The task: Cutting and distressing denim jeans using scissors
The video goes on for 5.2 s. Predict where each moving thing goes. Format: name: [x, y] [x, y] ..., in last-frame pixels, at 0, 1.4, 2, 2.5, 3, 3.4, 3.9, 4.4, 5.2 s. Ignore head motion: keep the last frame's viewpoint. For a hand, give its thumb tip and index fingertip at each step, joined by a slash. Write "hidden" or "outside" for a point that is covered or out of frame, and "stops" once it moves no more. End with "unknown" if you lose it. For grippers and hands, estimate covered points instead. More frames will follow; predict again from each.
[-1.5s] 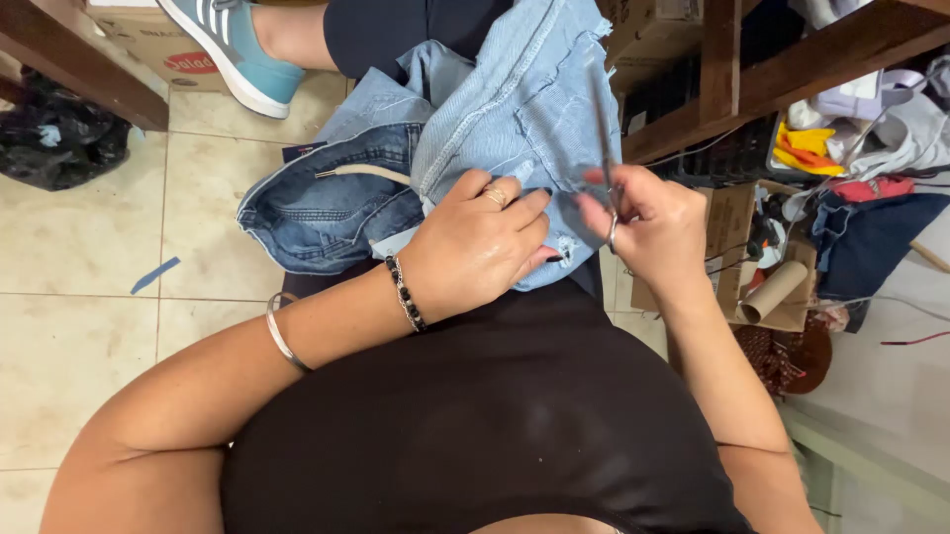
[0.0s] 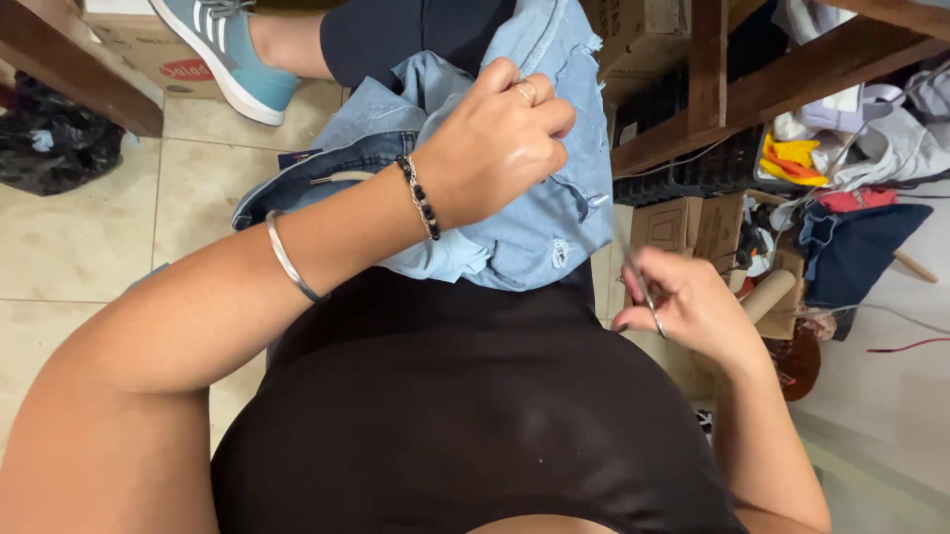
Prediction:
light blue denim jeans: [472, 163] [458, 183] [462, 190] [456, 193] [457, 192] [457, 193] [460, 190] [458, 189] [440, 169]
metal scissors: [635, 274] [621, 247] [621, 241] [622, 250] [623, 240] [629, 234] [619, 233] [629, 242] [632, 238]
left hand: [518, 140]/[518, 171] [513, 153]/[530, 124] [518, 159]/[486, 144] [536, 178]/[499, 143] [530, 177]/[486, 135] [522, 171]/[479, 137] [529, 169]/[496, 138] [529, 167]/[493, 135] [566, 114]/[559, 150]
right hand: [610, 327]/[648, 300] [606, 308]/[641, 295] [604, 295]/[641, 283] [612, 320]/[651, 295] [607, 305]/[647, 290] [616, 303]/[647, 287] [603, 294]/[646, 276] [613, 314]/[642, 296] [629, 305]/[644, 294]

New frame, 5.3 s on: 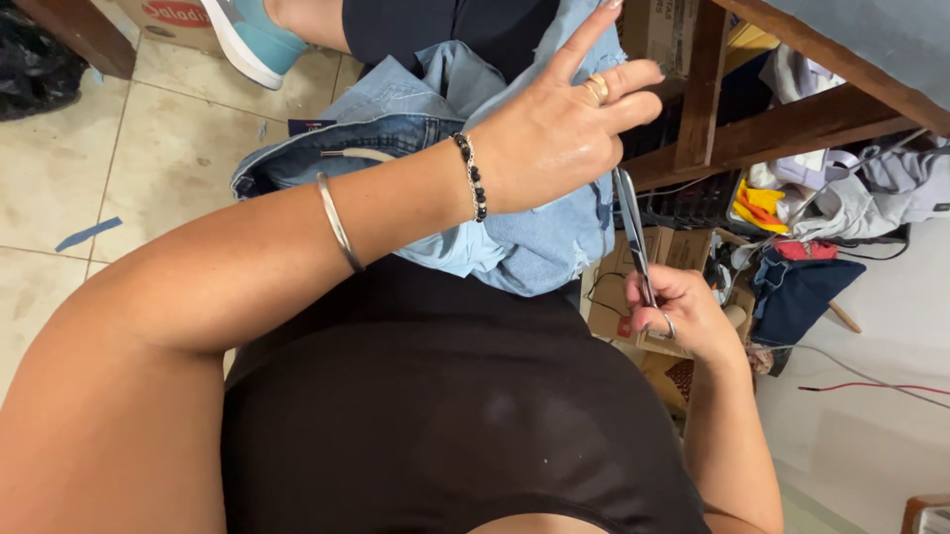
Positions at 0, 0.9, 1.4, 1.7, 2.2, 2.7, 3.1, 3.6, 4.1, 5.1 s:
light blue denim jeans: [468, 163] [472, 162] [471, 160] [472, 159] [472, 158] [474, 138] [474, 144] [486, 142] [482, 145] [509, 164]
metal scissors: [637, 249] [621, 253] [618, 244] [618, 244] [650, 247] [587, 143] [568, 173] [595, 172] [623, 143] [612, 170]
left hand: [606, 114]/[597, 149] [592, 118]/[592, 140] [575, 117]/[576, 151] [580, 95]/[564, 140] [574, 96]/[569, 120] [564, 244]/[553, 208] [563, 270]/[544, 226] [559, 267]/[538, 230] [559, 268]/[541, 230] [537, 147]/[507, 87]
right hand: [626, 317]/[639, 306] [614, 327]/[635, 313] [601, 310]/[628, 302] [601, 306]/[631, 301] [620, 315]/[648, 306] [566, 195]/[594, 185] [563, 196]/[588, 180] [567, 206]/[591, 190] [584, 196]/[594, 195] [584, 213]/[590, 212]

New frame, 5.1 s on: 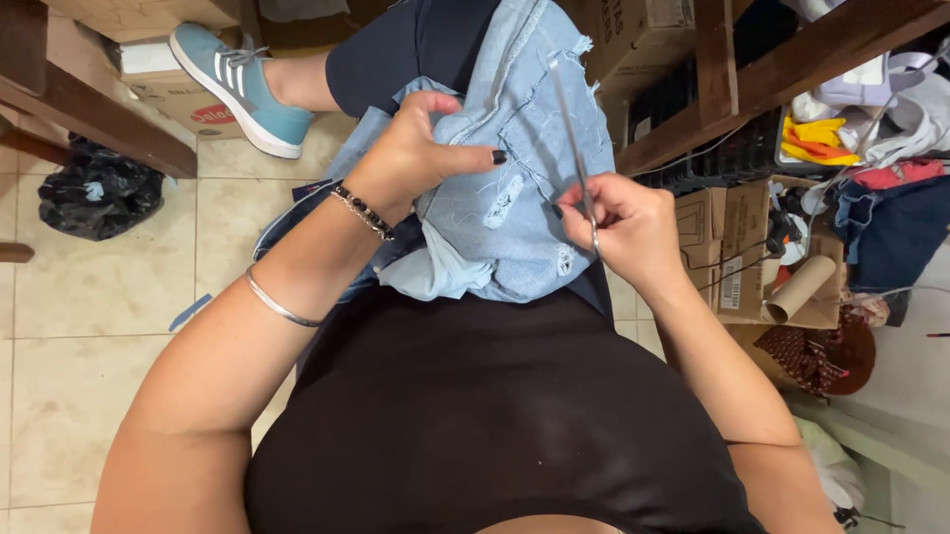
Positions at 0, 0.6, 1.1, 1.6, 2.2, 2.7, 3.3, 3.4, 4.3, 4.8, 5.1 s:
light blue denim jeans: [475, 181] [473, 191] [478, 183] [463, 196] [463, 209] [462, 205] [455, 204] [457, 204] [462, 209] [459, 208] [448, 205]
metal scissors: [577, 160] [550, 129] [610, 231] [622, 274] [559, 243] [616, 175] [640, 297] [639, 298] [646, 292] [666, 285] [591, 221]
left hand: [494, 159]/[458, 109] [509, 165]/[494, 118] [521, 145]/[511, 101] [512, 227]/[488, 174] [532, 244]/[517, 236] [547, 251]/[520, 266] [539, 245]/[471, 279] [542, 246]/[470, 278] [542, 248]/[481, 289] [543, 248]/[511, 280] [537, 238]/[508, 271]
right hand: [561, 208]/[566, 207] [542, 167]/[553, 178] [577, 301]/[617, 260] [618, 347]/[632, 299] [560, 245]/[574, 238] [564, 241]/[569, 234] [647, 327]/[668, 310] [655, 321]/[679, 316] [653, 308]/[685, 305] [649, 328]/[658, 304] [562, 247]/[583, 251]

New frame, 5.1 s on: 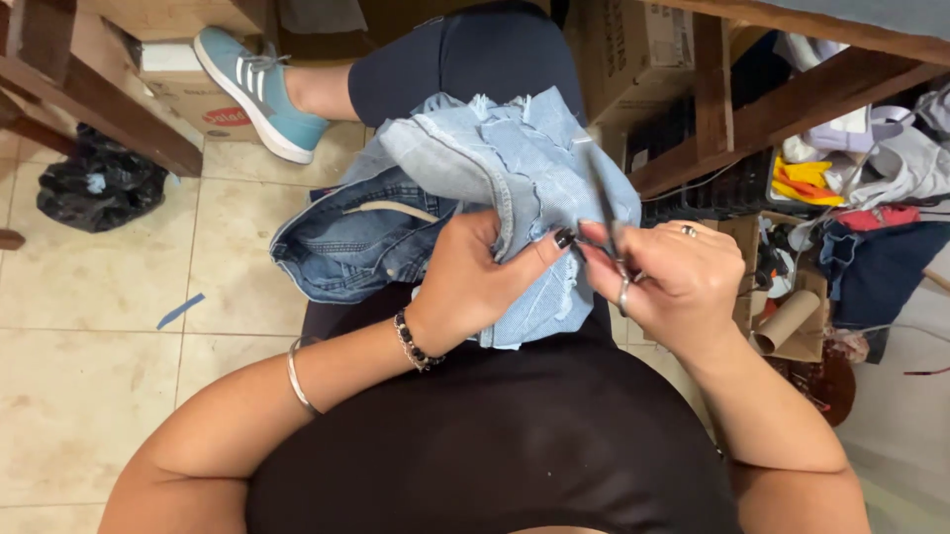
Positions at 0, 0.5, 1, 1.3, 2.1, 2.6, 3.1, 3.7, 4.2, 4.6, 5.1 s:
light blue denim jeans: [475, 199] [472, 198] [485, 194] [489, 194] [493, 196] stops
metal scissors: [609, 223] [626, 177] [633, 160] [652, 165] [667, 312] [666, 312] [665, 313] [660, 311] stops
left hand: [559, 234]/[529, 264] [550, 254]/[518, 267] [572, 238]/[542, 261] [587, 238]/[562, 259] [585, 246]/[578, 260] [587, 246]/[579, 260] [585, 248]/[582, 258] [585, 249]/[548, 274] [585, 250]/[519, 273] [582, 247]/[538, 274] [581, 244]/[553, 275]
right hand: [579, 247]/[599, 251] [584, 247]/[592, 243] [598, 240]/[599, 241] [610, 255]/[616, 248] [674, 378]/[715, 341] [673, 378]/[716, 344] [675, 382]/[716, 351] [666, 378]/[717, 352] [666, 387]/[709, 348] [660, 373]/[702, 341] [660, 380]/[702, 351]

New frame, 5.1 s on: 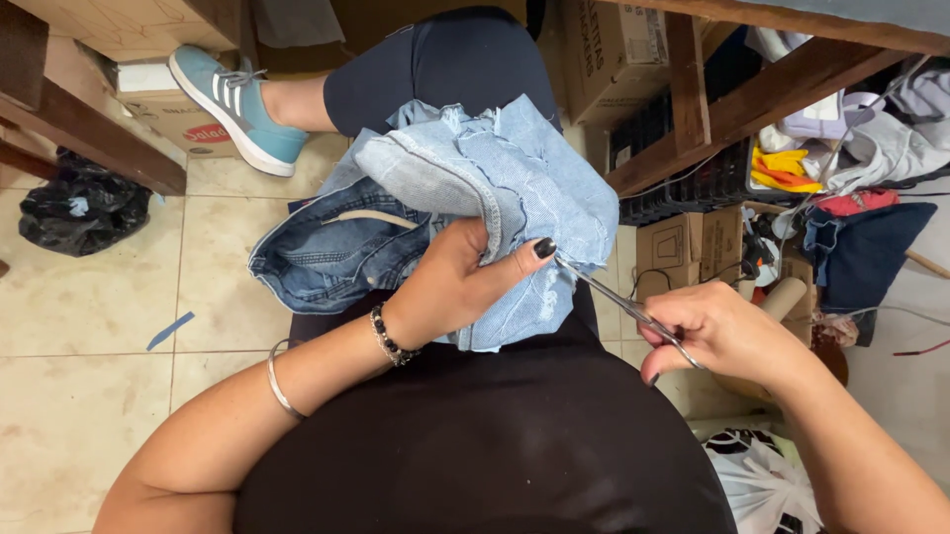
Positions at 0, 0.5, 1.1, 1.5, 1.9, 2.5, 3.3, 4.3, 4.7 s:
metal scissors: [629, 307] [598, 250] [581, 238] [627, 198] [650, 313] stops
left hand: [545, 246]/[522, 278] [540, 273]/[531, 259] [537, 263]/[530, 266] [541, 256]/[528, 274] [551, 255]/[475, 273] stops
right hand: [638, 376]/[678, 346] [570, 282]/[571, 258] [566, 252]/[576, 254] [584, 258]/[591, 250] [658, 350]/[685, 347] [665, 341]/[685, 347] [654, 334]/[695, 336] [656, 334]/[680, 338] [664, 338]/[681, 341]

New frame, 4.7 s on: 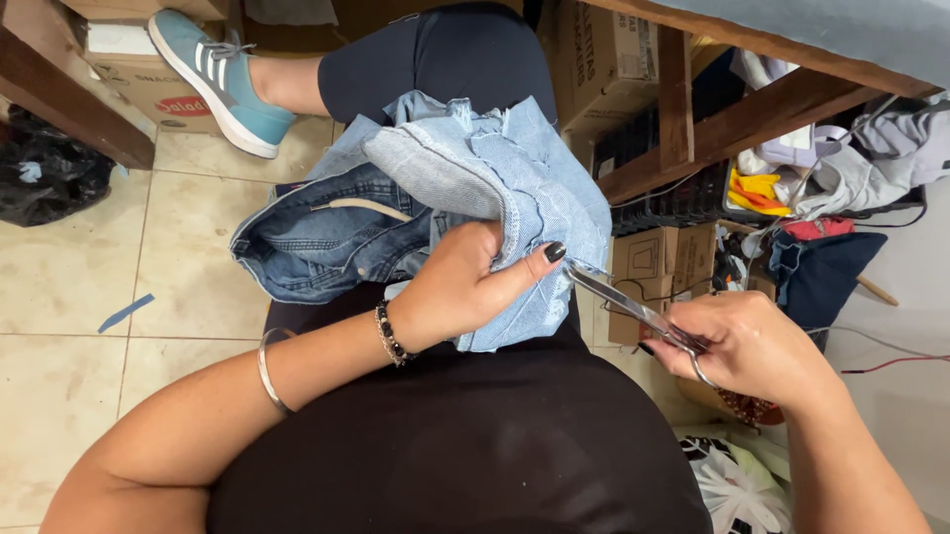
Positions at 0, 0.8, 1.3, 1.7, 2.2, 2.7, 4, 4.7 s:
metal scissors: [643, 313] [640, 306] [631, 243] [576, 237] [617, 200] [643, 309] [644, 238] [626, 191]
left hand: [556, 255]/[476, 272] [556, 255]/[480, 270] [558, 275]/[540, 272] [545, 274]/[519, 274] [537, 250]/[511, 268] [545, 251]/[500, 269] [552, 272]/[526, 264] [541, 244]/[506, 265]
right hand: [654, 345]/[670, 348] [645, 330]/[682, 336] [581, 285]/[583, 266] [570, 251]/[583, 255] [581, 254]/[584, 249] [644, 365]/[662, 332] [582, 282]/[590, 247] [578, 251]/[584, 246]

